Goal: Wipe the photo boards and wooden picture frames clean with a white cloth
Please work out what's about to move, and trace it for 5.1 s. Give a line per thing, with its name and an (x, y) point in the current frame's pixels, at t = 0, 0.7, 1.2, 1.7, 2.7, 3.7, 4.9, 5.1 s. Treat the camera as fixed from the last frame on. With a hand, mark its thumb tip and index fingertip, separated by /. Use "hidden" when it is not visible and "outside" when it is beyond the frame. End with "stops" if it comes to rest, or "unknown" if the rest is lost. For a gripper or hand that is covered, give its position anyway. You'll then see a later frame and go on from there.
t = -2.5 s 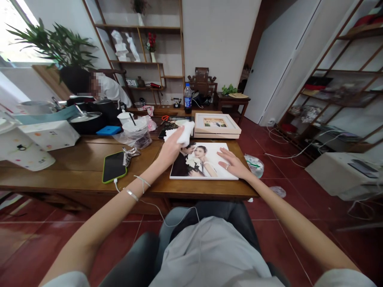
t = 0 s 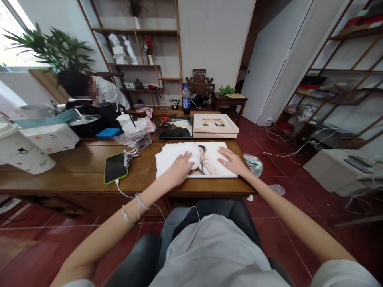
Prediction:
white cloth: (177, 158) (179, 147) (193, 170) (189, 147) (199, 153) (209, 146) (177, 172) (177, 164)
left hand: (187, 168)/(191, 168) (196, 153)/(195, 151) (207, 184)/(207, 182) (206, 155)/(203, 153) (219, 162)/(219, 157) (221, 151)/(221, 152) (188, 184)/(191, 186) (188, 175)/(190, 177)

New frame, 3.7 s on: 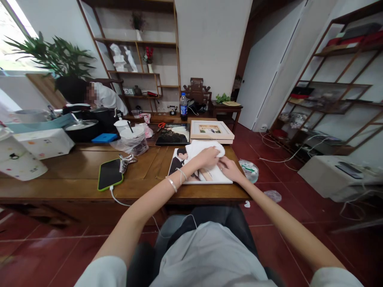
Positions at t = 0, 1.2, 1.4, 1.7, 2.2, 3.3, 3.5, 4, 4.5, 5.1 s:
white cloth: (205, 152) (172, 178) (173, 169) (176, 151) (174, 170) (178, 173) (180, 172) (181, 151) (188, 176) (189, 151)
left hand: (216, 157)/(216, 158) (184, 190)/(186, 192) (184, 181)/(185, 183) (188, 159)/(187, 159) (187, 182)/(189, 183) (192, 185)/(194, 184) (195, 184)/(195, 184) (197, 159)/(196, 157) (203, 190)/(204, 188) (205, 158)/(202, 156)

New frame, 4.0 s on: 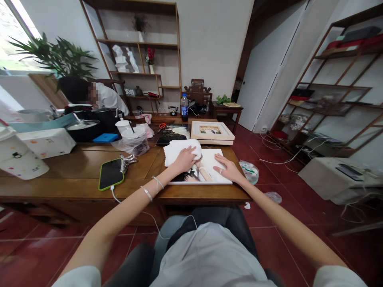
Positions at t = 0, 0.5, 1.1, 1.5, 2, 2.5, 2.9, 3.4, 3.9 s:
white cloth: (182, 151) (189, 176) (189, 152) (196, 168) (195, 163) (203, 154) (171, 155) (176, 166) (176, 151)
left hand: (197, 160)/(196, 158) (204, 191)/(204, 189) (205, 159)/(203, 157) (212, 182)/(211, 179) (215, 174)/(213, 170) (213, 158)/(214, 159) (180, 163)/(183, 165) (182, 180)/(188, 183) (188, 161)/(186, 160)

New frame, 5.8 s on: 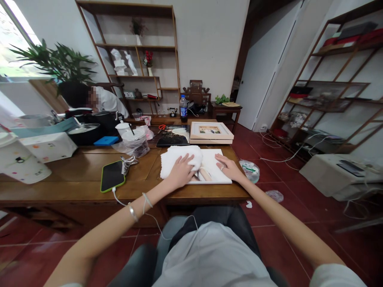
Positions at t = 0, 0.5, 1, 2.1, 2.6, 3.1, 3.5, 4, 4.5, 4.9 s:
white cloth: (181, 160) (182, 158) (183, 168) (189, 174) (191, 154) (193, 179) (193, 164) (197, 157) (205, 181) (195, 156)
left hand: (195, 170)/(194, 168) (197, 169)/(197, 167) (198, 180)/(199, 179) (203, 190)/(203, 188) (206, 162)/(204, 161) (210, 198)/(206, 195) (210, 174)/(207, 172) (214, 166)/(213, 164) (224, 200)/(225, 193) (213, 165)/(211, 165)

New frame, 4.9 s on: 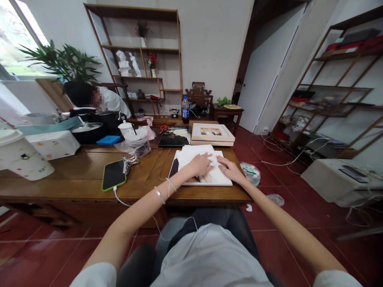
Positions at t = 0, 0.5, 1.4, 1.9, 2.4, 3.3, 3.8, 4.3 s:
white cloth: (196, 158) (198, 155) (176, 176) (178, 153) (175, 175) (180, 153) (187, 180) (186, 153)
left hand: (214, 167)/(211, 167) (213, 161)/(213, 160) (189, 194)/(190, 197) (191, 161)/(189, 159) (187, 189)/(187, 191) (194, 162)/(191, 161) (202, 197)/(200, 197) (200, 165)/(197, 163)

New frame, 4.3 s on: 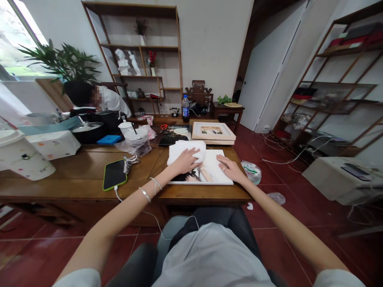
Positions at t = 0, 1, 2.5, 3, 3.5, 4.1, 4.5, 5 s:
white cloth: (187, 152) (190, 161) (195, 152) (193, 171) (195, 168) (201, 168) (203, 180) (204, 154)
left hand: (201, 164)/(198, 162) (206, 174)/(204, 173) (211, 159)/(210, 156) (211, 182)/(210, 180) (215, 180)/(212, 177) (218, 177)/(220, 173) (219, 198)/(219, 195) (213, 160)/(215, 161)

